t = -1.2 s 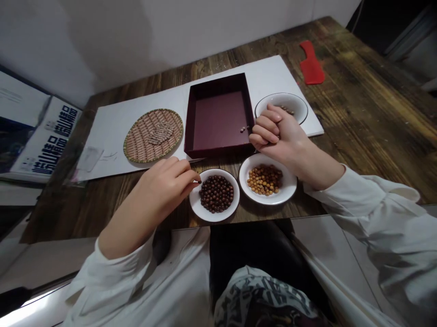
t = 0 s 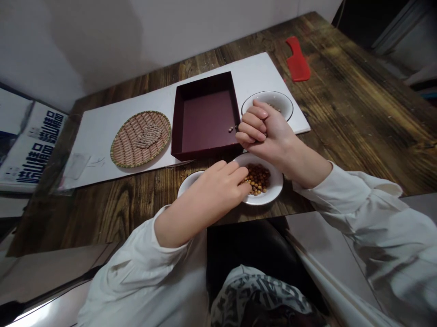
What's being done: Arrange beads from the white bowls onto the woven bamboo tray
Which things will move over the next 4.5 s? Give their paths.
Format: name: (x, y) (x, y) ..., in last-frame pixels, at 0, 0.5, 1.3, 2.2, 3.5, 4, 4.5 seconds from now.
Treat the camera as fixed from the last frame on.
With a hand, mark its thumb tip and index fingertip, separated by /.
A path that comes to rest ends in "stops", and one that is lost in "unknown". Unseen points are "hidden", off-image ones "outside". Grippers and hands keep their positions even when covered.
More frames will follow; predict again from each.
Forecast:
dark brown bead: hidden hidden hidden (190, 172) (194, 187) stops
left hand: (242, 188)/(239, 189) (254, 184)/(249, 187) (256, 187)/(257, 186) (188, 175)/(188, 173) (193, 188)/(194, 185) (193, 187)/(194, 184) (191, 184)/(191, 182)
right hand: (250, 99)/(266, 118) (250, 97)/(269, 116) (251, 96)/(269, 116) (246, 106)/(264, 123) stops

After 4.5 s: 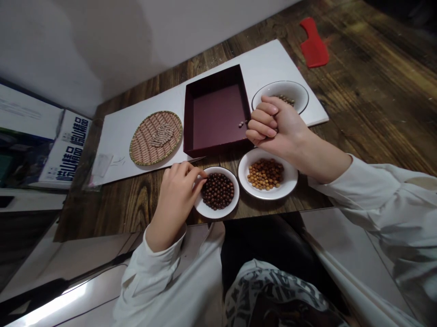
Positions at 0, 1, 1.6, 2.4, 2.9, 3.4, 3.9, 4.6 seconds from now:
left hand: (204, 179)/(204, 178) (212, 162)/(209, 162) (205, 139)/(209, 133) (207, 139)/(211, 135) stops
right hand: (257, 97)/(278, 113) (252, 102)/(274, 120) (249, 111)/(270, 127) (248, 95)/(268, 125) (250, 96)/(262, 123) (240, 105)/(253, 138) (235, 104)/(254, 135) (236, 107)/(247, 133)

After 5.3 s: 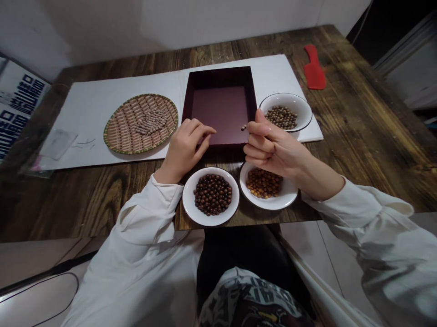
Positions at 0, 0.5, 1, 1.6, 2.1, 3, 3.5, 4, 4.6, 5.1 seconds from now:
dark brown bead: hidden hidden hidden hidden hidden (223, 191) (193, 182) (193, 193) (193, 196) hidden
left hand: (210, 136)/(213, 133) (213, 138)/(216, 134) (260, 173)/(257, 171) (263, 185)/(258, 184) (265, 188)/(261, 185) (221, 190)/(221, 188) (192, 184)/(191, 180) (192, 195)/(191, 190) (192, 196)/(191, 193) (208, 171)/(208, 168)
right hand: (251, 112)/(262, 135) (262, 102)/(271, 127) (280, 84)/(287, 110) (281, 83)/(288, 110) (282, 82)/(289, 107) (276, 85)/(282, 112) (270, 91)/(280, 116) (270, 89)/(280, 115) (272, 93)/(281, 114) (268, 94)/(280, 121)

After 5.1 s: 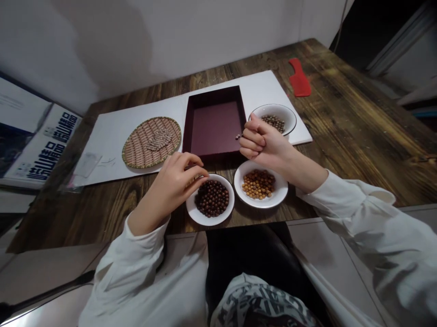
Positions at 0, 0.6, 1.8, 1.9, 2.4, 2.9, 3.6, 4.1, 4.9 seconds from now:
handful of wooden beads: hidden hidden hidden hidden hidden hidden hidden (223, 190) (240, 191)
left hand: (206, 177)/(206, 174) (216, 153)/(219, 152) (209, 150)/(210, 147) stops
right hand: (249, 110)/(261, 130) (248, 116)/(261, 137) (219, 146)/(230, 160) (214, 147)/(228, 161) (215, 146)/(218, 163) (204, 139)/(203, 163) (211, 157)/(218, 169) (210, 168)/(219, 177) (222, 164)/(238, 178)

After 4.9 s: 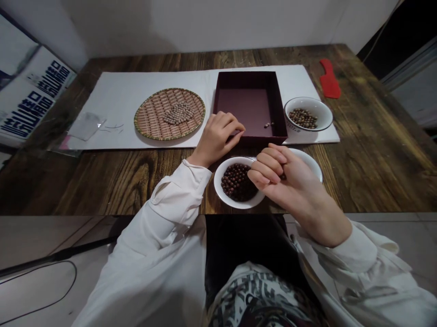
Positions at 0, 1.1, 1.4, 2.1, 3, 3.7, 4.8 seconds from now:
handful of wooden beads: (283, 176) hidden hidden hidden hidden (306, 133) hidden
right hand: (265, 146)/(284, 163) (292, 110)/(308, 135) (295, 108)/(312, 132) (296, 104)/(310, 127) (301, 112)/(313, 127) (295, 120)/(290, 108) (303, 129)/(302, 146)

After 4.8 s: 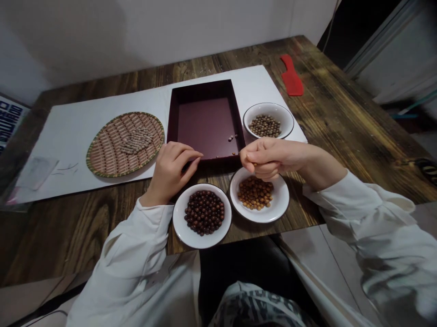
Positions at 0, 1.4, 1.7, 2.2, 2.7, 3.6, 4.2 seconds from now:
handful of wooden beads: hidden hidden hidden (260, 171) (263, 171) (264, 167) (266, 155)
right hand: (248, 156)/(252, 172) (247, 145)/(261, 154) (246, 174)/(261, 183) (237, 155)/(254, 191) (240, 162)/(248, 196) (238, 161)/(223, 173) (255, 157)/(231, 151)

